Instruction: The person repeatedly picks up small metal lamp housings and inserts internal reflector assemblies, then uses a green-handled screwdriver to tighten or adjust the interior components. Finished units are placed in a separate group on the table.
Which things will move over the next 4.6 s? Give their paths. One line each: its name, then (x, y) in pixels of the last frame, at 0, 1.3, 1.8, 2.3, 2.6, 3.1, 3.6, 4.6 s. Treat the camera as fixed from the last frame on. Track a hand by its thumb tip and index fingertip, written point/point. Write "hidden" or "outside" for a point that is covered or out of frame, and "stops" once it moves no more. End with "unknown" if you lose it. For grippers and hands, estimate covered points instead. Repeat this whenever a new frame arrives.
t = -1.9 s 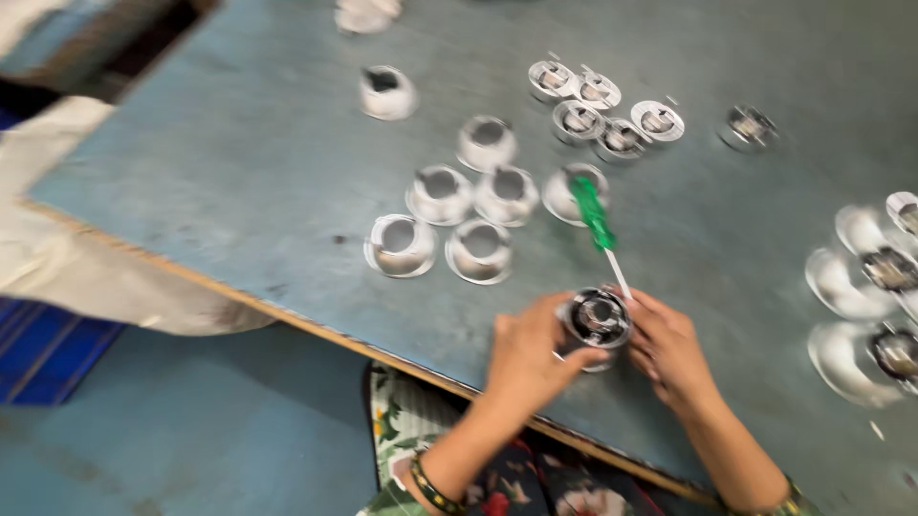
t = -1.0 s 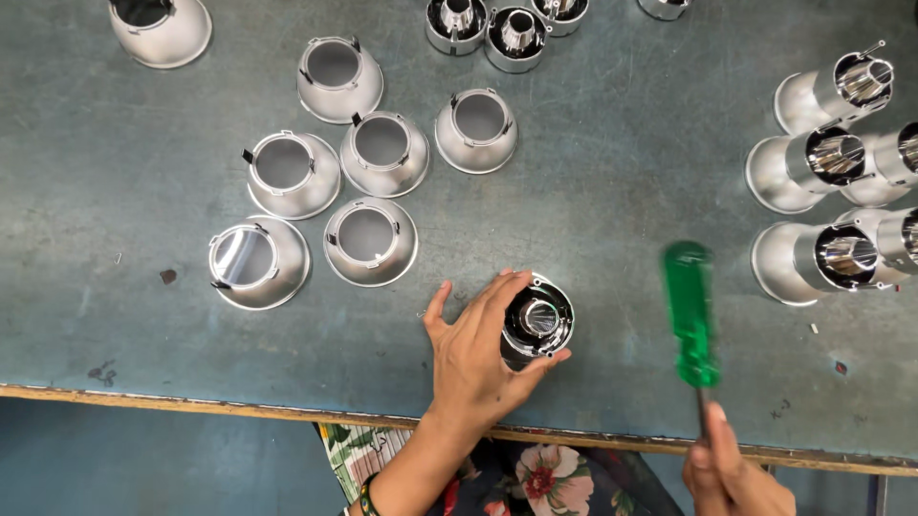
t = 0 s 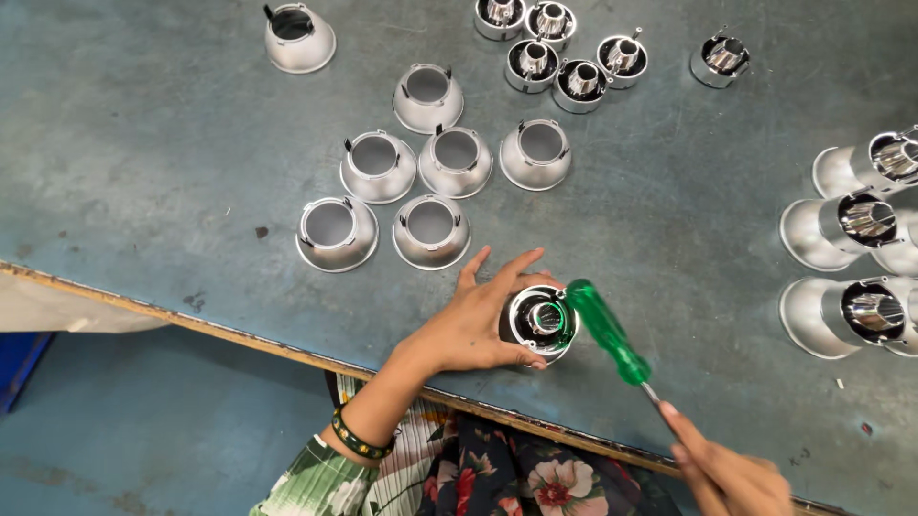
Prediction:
green-handled screwdriver: (634, 370) (842, 329) (811, 337) (815, 322) (835, 320) (869, 319) (627, 243) (592, 253)
silver lamp housing with chrome reflector: (538, 322) (622, 254) (806, 157) (795, 156) stops
silver conical lamp housing: (535, 153) (535, 153) (535, 153) (535, 153) (535, 153) (559, 254) (563, 297) (565, 323)
chrome reflector insert: (719, 60) (719, 60) (719, 60) (727, 59) outside (600, 210) (549, 238) (583, 317)
left hand: (543, 375)/(542, 249) (603, 265)/(608, 183) (806, 184)/(807, 101) (754, 77)/(777, 8) (649, 8)/outside (593, 218)/(599, 180) (531, 253)/(536, 197) (591, 365)/(597, 275)
right hand: (680, 447)/(681, 414) (776, 408)/(781, 372) (751, 397)/(759, 369) (768, 336)/(775, 317) (782, 339)/(789, 321) (804, 386)/(806, 358) (600, 335)/(621, 296) (591, 348)/(596, 304)

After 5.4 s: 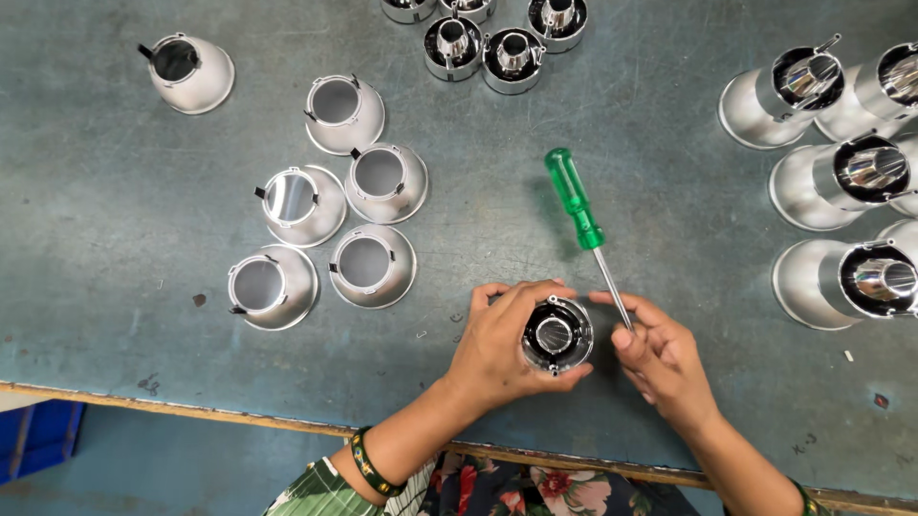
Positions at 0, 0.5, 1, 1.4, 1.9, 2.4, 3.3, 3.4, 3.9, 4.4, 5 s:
green-handled screwdriver: (591, 238) (571, 261) (568, 251) (669, 359) (652, 371) (747, 399) (754, 375) (644, 362) (648, 335) (568, 230) (672, 355)
silver conical lamp housing: (552, 338) (562, 361) (568, 345) (568, 342) (569, 343) (573, 348) (574, 345) (574, 345) (572, 344) (538, 328) (564, 347)
chrome reflector insert: (556, 334) (565, 360) (569, 342) (568, 343) (569, 344) (573, 348) (573, 346) (573, 346) (570, 345) (552, 328) (564, 351)
left hand: (582, 374)/(564, 293) (589, 382)/(572, 306) (592, 367)/(570, 294) (615, 388)/(554, 300) (605, 370)/(556, 299) (605, 373)/(556, 301) (605, 370)/(554, 299) (606, 371)/(555, 299) (608, 373)/(557, 298) (584, 456)/(510, 345) (594, 401)/(550, 307)
right hand: (609, 340)/(592, 297) (601, 355)/(587, 316) (608, 337)/(589, 306) (715, 462)/(715, 407) (717, 475)/(721, 434) (747, 467)/(750, 420) (739, 452)/(748, 418) (712, 459)/(717, 422) (679, 437)/(669, 384) (602, 318)/(576, 285) (711, 460)/(714, 401)

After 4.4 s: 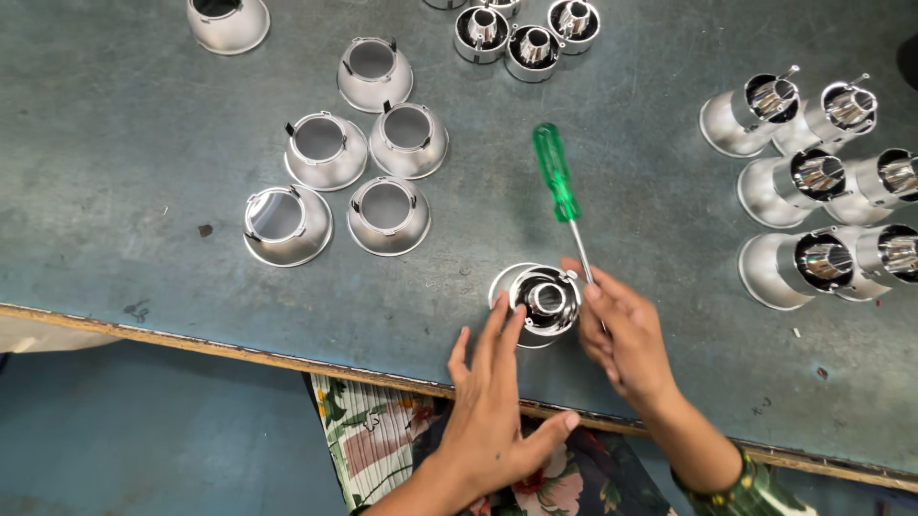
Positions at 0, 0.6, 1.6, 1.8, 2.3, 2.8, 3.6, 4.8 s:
green-handled screwdriver: (567, 211) (645, 340) (613, 366) (629, 326) (554, 214) (684, 393) (641, 346) (686, 384)
silver conical lamp housing: (528, 305) (553, 316) (549, 319) (546, 318) (525, 310) (554, 317) (547, 312) (548, 311)
chrome reflector insert: (545, 300) (556, 306) (556, 308) (555, 306) (543, 306) (562, 308) (563, 306) (555, 300)
left hand: (572, 412)/(510, 305) (582, 364)/(549, 272) (575, 365)/(544, 280) (576, 356)/(537, 270) (547, 361)/(504, 270) (578, 364)/(544, 282) (561, 361)/(522, 286) (575, 350)/(533, 275)
right hand: (592, 290)/(567, 265) (677, 435)/(680, 382) (646, 462)/(652, 415) (626, 417)/(631, 368) (594, 286)/(569, 263) (682, 459)/(690, 419) (648, 432)/(659, 385) (686, 466)/(696, 424)

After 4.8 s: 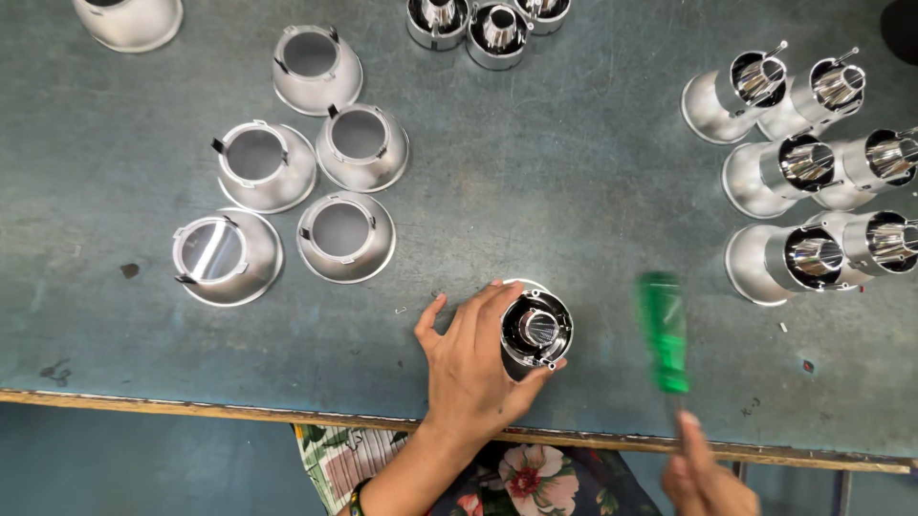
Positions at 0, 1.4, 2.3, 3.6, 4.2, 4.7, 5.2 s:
green-handled screwdriver: (671, 376) (593, 331) (723, 257) (697, 231) (692, 257) (688, 263) (683, 248)
silver conical lamp housing: (531, 325) (501, 341) (700, 141) (730, 117) stops
chrome reflector insert: (538, 328) (512, 342) (725, 108) (765, 92) stops
silver conical lamp housing: (346, 235) (346, 235) (346, 235) (536, 256) (555, 268) stops
left hand: (560, 363)/(512, 287) (517, 375)/(509, 278) (691, 159)/(673, 73) (527, 280)/(548, 194) outside (684, 356)/(726, 335) (518, 62)/outside
right hand: (674, 457)/(683, 416) (658, 407)/(652, 373) (689, 336)/(688, 302) (660, 318)/(672, 281) (658, 350)/(674, 308) (659, 355)/(673, 314) (643, 331)/(662, 294)

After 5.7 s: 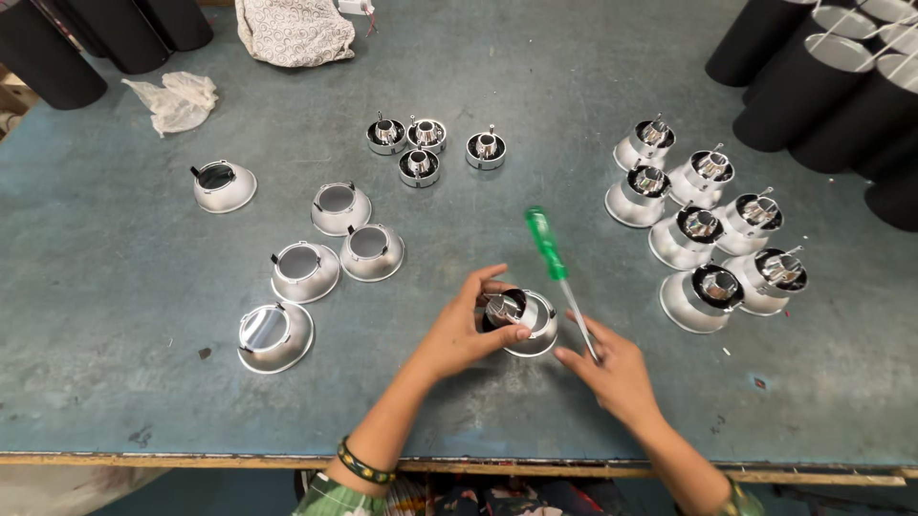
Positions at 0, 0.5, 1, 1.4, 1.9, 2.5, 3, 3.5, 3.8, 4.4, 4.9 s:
green-handled screwdriver: (559, 274) (529, 288) (522, 299) (518, 307) (515, 317) (512, 326) (511, 337) (513, 342) (517, 330) (497, 319) (495, 335)
silver conical lamp housing: (528, 324) (523, 350) (515, 351) (515, 358) (511, 363) (512, 367) (512, 372) (511, 373) (510, 368) (509, 375) (521, 379)
chrome reflector insert: (503, 311) (524, 345) (518, 340) (517, 352) (512, 360) (506, 363) (506, 372) (507, 375) (508, 362) (506, 373) (520, 379)
left hand: (526, 335)/(502, 265) (543, 386)/(527, 288) (532, 383)/(516, 291) (542, 394)/(522, 313) (531, 396)/(518, 327) (535, 400)/(504, 329) (533, 419)/(504, 338) (536, 419)/(505, 339) (538, 405)/(508, 330) (530, 411)/(511, 339) (543, 401)/(519, 342)
right hand: (561, 357)/(572, 317) (546, 375)/(542, 328) (539, 386)/(539, 342) (544, 390)/(539, 346) (540, 407)/(538, 351) (533, 420)/(540, 361) (537, 424)/(542, 366) (542, 423)/(545, 369) (546, 412)/(550, 362) (529, 426)/(524, 353) (552, 426)/(536, 362)

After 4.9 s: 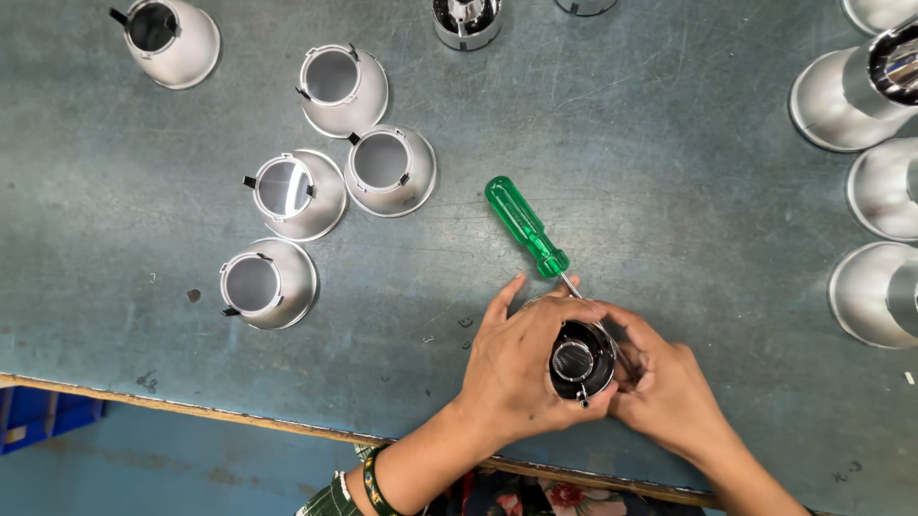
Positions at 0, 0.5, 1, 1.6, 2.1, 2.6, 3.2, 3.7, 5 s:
green-handled screwdriver: (554, 264) (589, 248) (680, 330) (788, 385) (751, 317) (666, 165) (700, 280) outside (810, 384)
silver conical lamp housing: (581, 360) (585, 357) (582, 333) (583, 340) (595, 330) (617, 281) (579, 352) (591, 360) (604, 349)
chrome reflector insert: (579, 360) (588, 357) (589, 333) (588, 342) (602, 329) (623, 267) (587, 350) (598, 363) (611, 346)
left hand: (604, 386)/(588, 314) (609, 382)/(596, 318) (625, 374)/(579, 257) (624, 381)/(567, 262) (626, 372)/(592, 268) (627, 321)/(590, 259) (616, 402)/(570, 311) (620, 404)/(576, 317) (633, 391)/(584, 308)
right hand: (607, 385)/(601, 306) (641, 344)/(627, 294) (734, 444)/(731, 392) (788, 469)/(793, 439) (766, 414)/(773, 369) (646, 214)/(639, 186) (728, 393)/(733, 332) (826, 503)/(811, 461) (742, 429)/(737, 399)

